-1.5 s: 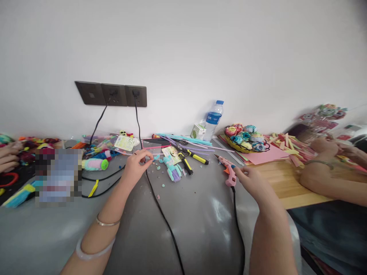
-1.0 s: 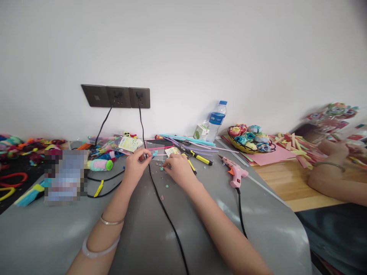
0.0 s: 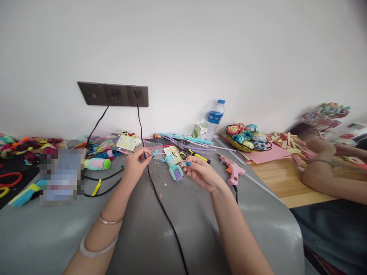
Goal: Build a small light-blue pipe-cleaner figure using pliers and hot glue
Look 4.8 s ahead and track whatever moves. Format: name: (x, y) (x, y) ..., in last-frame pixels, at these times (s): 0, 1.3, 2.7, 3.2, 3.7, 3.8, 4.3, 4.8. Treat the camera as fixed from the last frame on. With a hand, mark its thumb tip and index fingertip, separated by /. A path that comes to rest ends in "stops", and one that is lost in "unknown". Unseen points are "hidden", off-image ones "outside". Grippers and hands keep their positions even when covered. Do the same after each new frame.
small light-blue pipe-cleaner piece: (155, 153) (156, 154) (158, 157) (159, 157) (160, 158) (160, 158) (167, 169) (172, 173)
tiny pale-blue pipe-cleaner bit: hidden (185, 177) (185, 183) (185, 184) (185, 184) (185, 181) (184, 177) (178, 170)
left hand: (150, 156)/(150, 157) (151, 157)/(151, 158) (152, 159)/(153, 159) (153, 159)/(154, 160) (153, 161)/(155, 161) (153, 161)/(155, 161) (162, 169)/(163, 171) (166, 175)/(167, 176)
right hand: (185, 163)/(188, 164) (187, 176)/(187, 172) (185, 180)/(186, 176) (185, 182)/(186, 178) (186, 182)/(187, 179) (186, 181)/(187, 179) (185, 175)/(183, 171) (179, 170)/(179, 167)

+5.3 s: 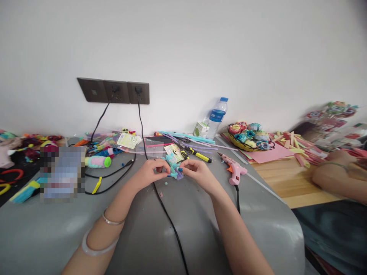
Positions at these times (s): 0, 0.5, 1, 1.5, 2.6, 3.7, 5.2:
small light-blue pipe-cleaner piece: (174, 173) (175, 175) (174, 176) (175, 176) (175, 176) (165, 177) (165, 177)
left hand: (167, 174)/(169, 176) (169, 175)/(170, 177) (169, 175)/(170, 178) (169, 175)/(170, 177) (168, 175)/(170, 177) (166, 176)/(164, 176) (156, 160)/(158, 161)
right hand: (178, 169)/(179, 170) (177, 170)/(175, 173) (175, 172)/(174, 175) (175, 173)/(174, 176) (177, 173)/(175, 176) (210, 165)/(209, 167) (223, 173)/(217, 174)

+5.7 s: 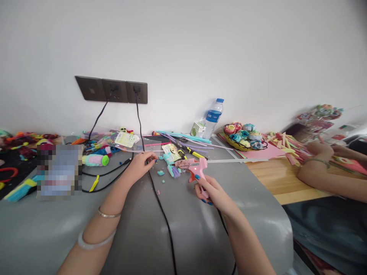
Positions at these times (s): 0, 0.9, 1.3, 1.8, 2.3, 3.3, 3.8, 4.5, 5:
pink hot glue gun: (196, 167) (195, 167) (195, 167) (204, 165) (201, 166) (202, 167) (229, 168) (237, 170) (235, 170)
left hand: (154, 160)/(157, 161) (154, 161)/(158, 161) (154, 160)/(158, 161) (154, 160)/(158, 161) (154, 161)/(158, 162) (154, 161)/(157, 162) (153, 167)/(153, 166) (157, 171)/(157, 173) (157, 172)/(157, 173)
right hand: (194, 175)/(189, 182) (191, 177)/(190, 186) (192, 177)/(191, 187) (200, 172)/(197, 181) (197, 173)/(197, 184) (197, 175)/(198, 186) (229, 174)/(218, 183) (239, 171)/(239, 184) (233, 172)/(234, 185)

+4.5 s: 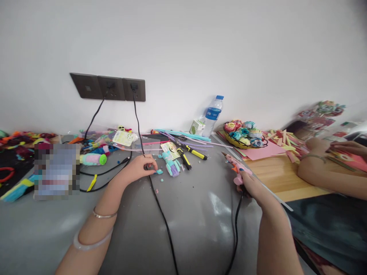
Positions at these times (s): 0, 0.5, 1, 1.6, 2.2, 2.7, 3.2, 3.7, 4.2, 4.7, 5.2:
small light-blue pipe-cleaner piece: (159, 172) (159, 172) (159, 172) (161, 172) (162, 170) (164, 160) (167, 157) hidden hidden hidden hidden
left hand: (155, 170)/(156, 172) (155, 171)/(155, 172) (155, 170)/(156, 171) (157, 172)/(157, 173) (156, 170)/(157, 173) (158, 160)/(160, 163) (165, 160)/(166, 162) (167, 160)/(168, 162) (168, 160)/(167, 162) (166, 159)/(168, 162) (156, 160)/(159, 159)
right hand: (238, 169)/(238, 182) (233, 170)/(234, 183) (232, 170)/(234, 185) (231, 171)/(236, 187) (231, 171)/(235, 188) (231, 171)/(235, 188) (232, 172)/(235, 188) stops

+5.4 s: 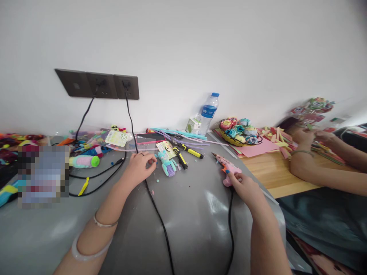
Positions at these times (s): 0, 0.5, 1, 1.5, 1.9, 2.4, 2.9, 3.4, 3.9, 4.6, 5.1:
light-blue pipe-cleaner figure: (166, 163) (166, 163) (165, 162) (165, 148) (157, 149) (150, 154) (152, 159) (153, 161) (153, 161) (154, 163) (153, 165)
left hand: (153, 163)/(156, 164) (152, 161)/(154, 163) (152, 159)/(154, 160) (162, 162)/(163, 155) (159, 163)/(163, 155) (157, 168)/(157, 153) (161, 170)/(160, 154) (162, 172)/(162, 158) (162, 171)/(162, 157) (161, 173)/(163, 157) (161, 175)/(163, 160)
right hand: (227, 173)/(231, 183) (168, 178)/(176, 170) (170, 172)/(173, 169) (170, 164)/(174, 159) (162, 168)/(169, 159) (169, 167)/(175, 161) (173, 164)/(170, 165) (171, 165)/(170, 166) (173, 165)/(172, 167) (171, 167)/(171, 168) (170, 169)/(169, 169)

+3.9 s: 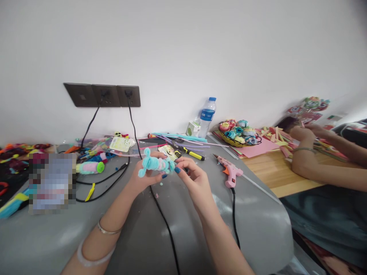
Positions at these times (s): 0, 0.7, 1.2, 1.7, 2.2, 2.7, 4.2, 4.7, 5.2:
light-blue pipe-cleaner figure: (157, 164) (158, 166) (157, 169) (154, 167) (154, 167) (154, 167) (153, 166) (151, 164) (140, 158)
left hand: (165, 174)/(165, 160) (165, 176)/(166, 161) (165, 178)/(166, 163) (163, 176)/(164, 163) (163, 175)/(164, 163) (163, 176)/(165, 163) (163, 177)/(162, 164) (162, 173)/(160, 159) (150, 169)/(151, 155)
right hand: (176, 167)/(175, 169) (174, 169)/(174, 170) (173, 171)/(172, 172) (174, 170)/(172, 171) (178, 167)/(177, 171) (173, 169)/(173, 172) (172, 169)/(171, 171) (178, 166)/(178, 168) (189, 165)/(189, 164)

